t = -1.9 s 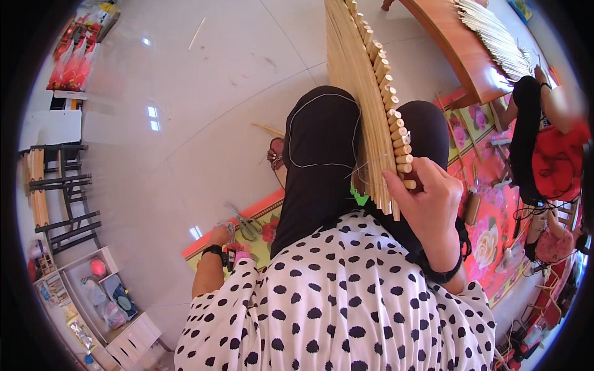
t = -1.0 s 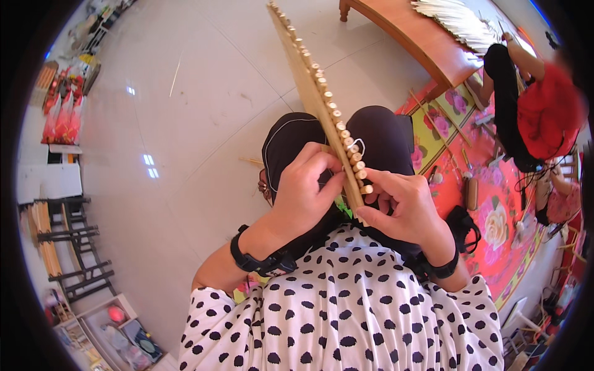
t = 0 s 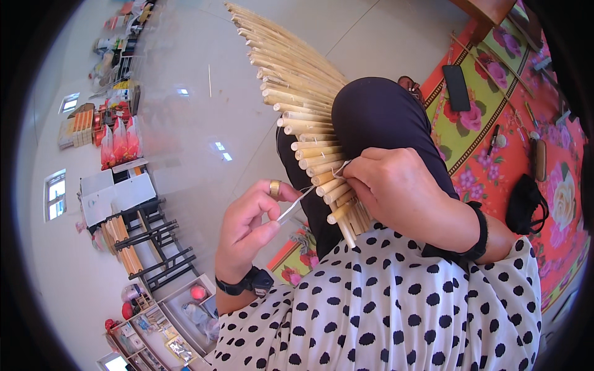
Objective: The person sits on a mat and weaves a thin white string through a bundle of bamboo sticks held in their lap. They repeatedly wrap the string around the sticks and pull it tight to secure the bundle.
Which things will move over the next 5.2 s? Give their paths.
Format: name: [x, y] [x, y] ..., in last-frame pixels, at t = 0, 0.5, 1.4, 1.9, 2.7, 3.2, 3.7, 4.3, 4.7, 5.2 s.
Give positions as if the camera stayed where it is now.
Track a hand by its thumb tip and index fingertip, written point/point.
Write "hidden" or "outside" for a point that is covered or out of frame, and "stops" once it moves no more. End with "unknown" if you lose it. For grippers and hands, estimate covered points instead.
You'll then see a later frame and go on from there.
bamboo stick panel: [304, 109] [306, 110] [310, 108] [310, 108] [310, 108] [310, 108] [310, 108] [310, 108] [310, 108] [298, 99]
thin white string: [311, 188] [321, 184] [381, 245] [404, 181] [351, 163] [388, 141] [363, 162] [334, 170] [335, 172] [330, 175]
left hand: [277, 227]/[273, 225] [293, 201]/[292, 199] [262, 181]/[269, 180] [264, 171]/[273, 171] [171, 223]/[172, 224] [335, 177]/[328, 153] [241, 200]/[243, 204] [269, 225]/[268, 226] [270, 200]/[259, 196] [299, 173]/[324, 165]
right hand: [360, 183]/[353, 171] [364, 170]/[364, 183] unknown

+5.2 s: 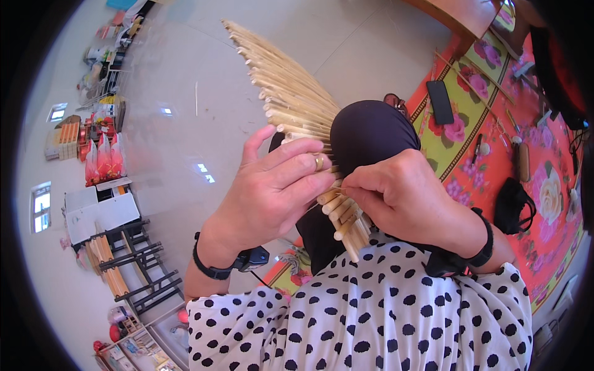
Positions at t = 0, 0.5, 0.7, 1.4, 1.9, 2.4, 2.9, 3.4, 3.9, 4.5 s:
bamboo stick panel: [299, 116] [294, 120] [295, 120] [299, 135] [307, 132] [307, 132] [307, 132] [307, 132] [307, 132] [306, 141]
thin white string: [336, 189] [331, 197] [317, 203] [340, 195] [346, 191] [365, 193] [335, 208] [310, 209] [285, 225] [304, 194]
left hand: [300, 189]/[328, 180] [297, 198]/[311, 188] [289, 193]/[262, 151] [315, 183]/[255, 124] [327, 202]/[312, 168] [336, 211]/[345, 206] [288, 215]/[296, 230] [264, 210]/[274, 227] [210, 242]/[222, 253] [203, 231]/[214, 236]
right hand: [358, 191]/[355, 190] [352, 198]/[351, 196] [355, 198]/[351, 195] [358, 189]/[353, 193] [389, 179]/[374, 179] [417, 188]/[394, 176] [407, 190]/[387, 184] [380, 201]/[363, 202] [353, 190]/[331, 172] [332, 263]/[320, 180]

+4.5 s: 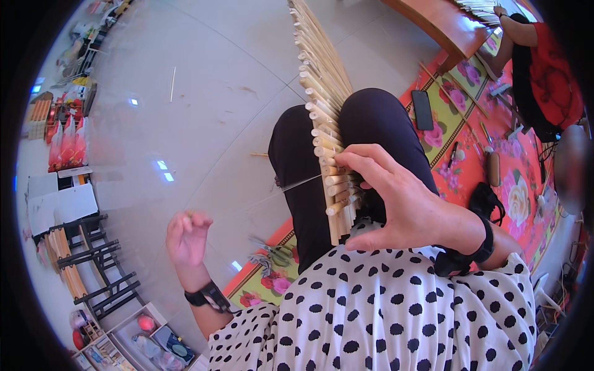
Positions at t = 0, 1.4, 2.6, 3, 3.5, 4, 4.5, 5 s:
bamboo stick panel: [325, 116] [319, 75] [290, 79] [289, 84] [292, 84] [310, 80] [299, 82] [301, 82]
thin white string: [297, 184] [275, 176] [285, 147] [275, 157] [298, 157] [291, 150] [364, 133] [362, 149]
left hand: [179, 222]/[190, 229] [324, 94]/[345, 119] [395, 133]/[388, 143] [357, 106]/[365, 128] [422, 168]/[415, 148] [234, 139]/[223, 124] [263, 226]/[259, 227] [256, 223]/[259, 225]
right hand: [349, 248]/[339, 157] [385, 155]/[386, 122] [389, 132]/[395, 123] [387, 140]/[390, 129] [411, 139]/[412, 136] [419, 107]/[423, 107] [441, 102]/[441, 95] [449, 105]/[447, 99]

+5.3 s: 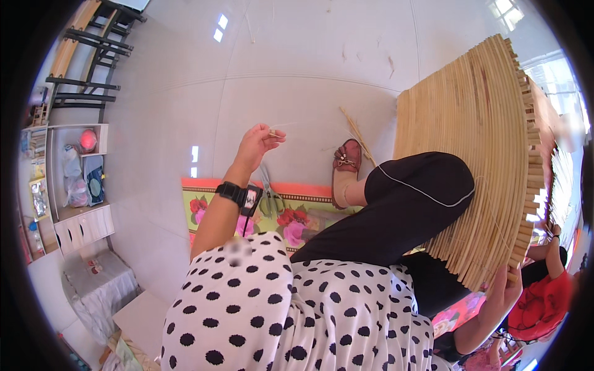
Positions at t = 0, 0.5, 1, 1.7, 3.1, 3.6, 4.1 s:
bamboo stick panel: [478, 148] [491, 178] [491, 178] [491, 178] [487, 194] [495, 191] [499, 178]
thin white string: [404, 184] [428, 243] [444, 298] [452, 224] hidden hidden hidden
left hand: [269, 128]/[270, 130] [422, 198]/[421, 209] [421, 170]/[433, 184] [453, 313]/[465, 307] unknown
right hand: [501, 268]/[503, 258] [477, 307]/[509, 273] [448, 326]/[438, 325] [462, 310]/[465, 307] [481, 258]/[483, 254] [510, 253]/[505, 253] [510, 255]/[509, 251]

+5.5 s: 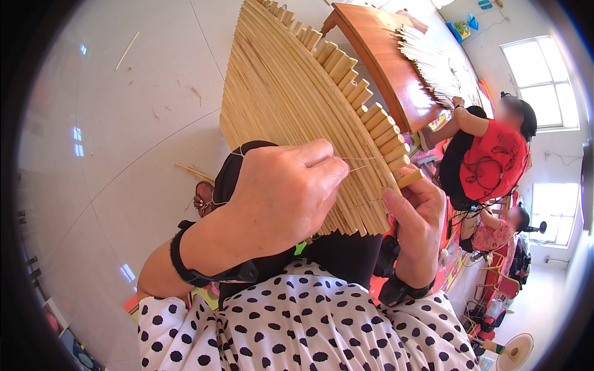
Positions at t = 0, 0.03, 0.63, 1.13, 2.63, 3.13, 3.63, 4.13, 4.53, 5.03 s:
bamboo stick panel: [311, 116] [311, 116] [310, 116] [324, 117] [261, 137] [259, 137] [261, 139] [260, 137] [259, 138] [244, 152]
thin white string: [357, 164] [357, 164] [359, 167] [311, 164] hidden hidden hidden hidden hidden hidden
left hand: [330, 181]/[334, 175] [330, 184]/[331, 178] [326, 189]/[323, 187] [280, 179]/[288, 177] [209, 218]/[231, 209] [208, 231]/[219, 218] [213, 219]/[230, 207] [225, 221]/[233, 208] [233, 222]/[230, 193] [215, 248]/[219, 216]
right hand: [385, 194]/[383, 181] [385, 194]/[383, 181] [381, 197]/[381, 187] [331, 241]/[347, 167] [310, 292]/[297, 196] [308, 286]/[295, 194] [312, 283]/[302, 191] [311, 278]/[302, 189] [313, 281]/[302, 190] [312, 296]/[284, 211]

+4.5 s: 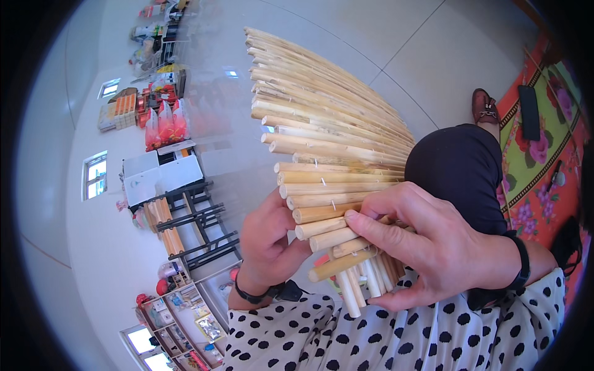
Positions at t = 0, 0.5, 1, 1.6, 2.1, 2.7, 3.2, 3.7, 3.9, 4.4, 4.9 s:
bamboo stick panel: [329, 160] [327, 170] [347, 156] [368, 122] [378, 124] [380, 125] [378, 116] [372, 118] [359, 132] [346, 156] [346, 153]
thin white string: hidden hidden hidden [400, 203] [398, 201] [401, 204] [396, 203] [390, 202] [388, 202] hidden hidden
left hand: [321, 230]/[316, 210] [312, 247]/[315, 224] [348, 221]/[346, 210] [387, 208]/[386, 202] [375, 214]/[383, 206] [373, 218]/[404, 203] [367, 209]/[354, 210] [381, 211]/[366, 210] [369, 206]/[361, 207] [333, 219]/[331, 219] [333, 219]/[332, 217]
right hand: [373, 293]/[352, 216] [376, 304]/[341, 233] [377, 282]/[386, 201] [435, 233]/[438, 192] [446, 230]/[449, 197] [450, 230]/[455, 220] [452, 228]/[459, 223] [450, 232]/[455, 212] [419, 247]/[422, 197] [387, 278]/[382, 206] [384, 279]/[381, 208]

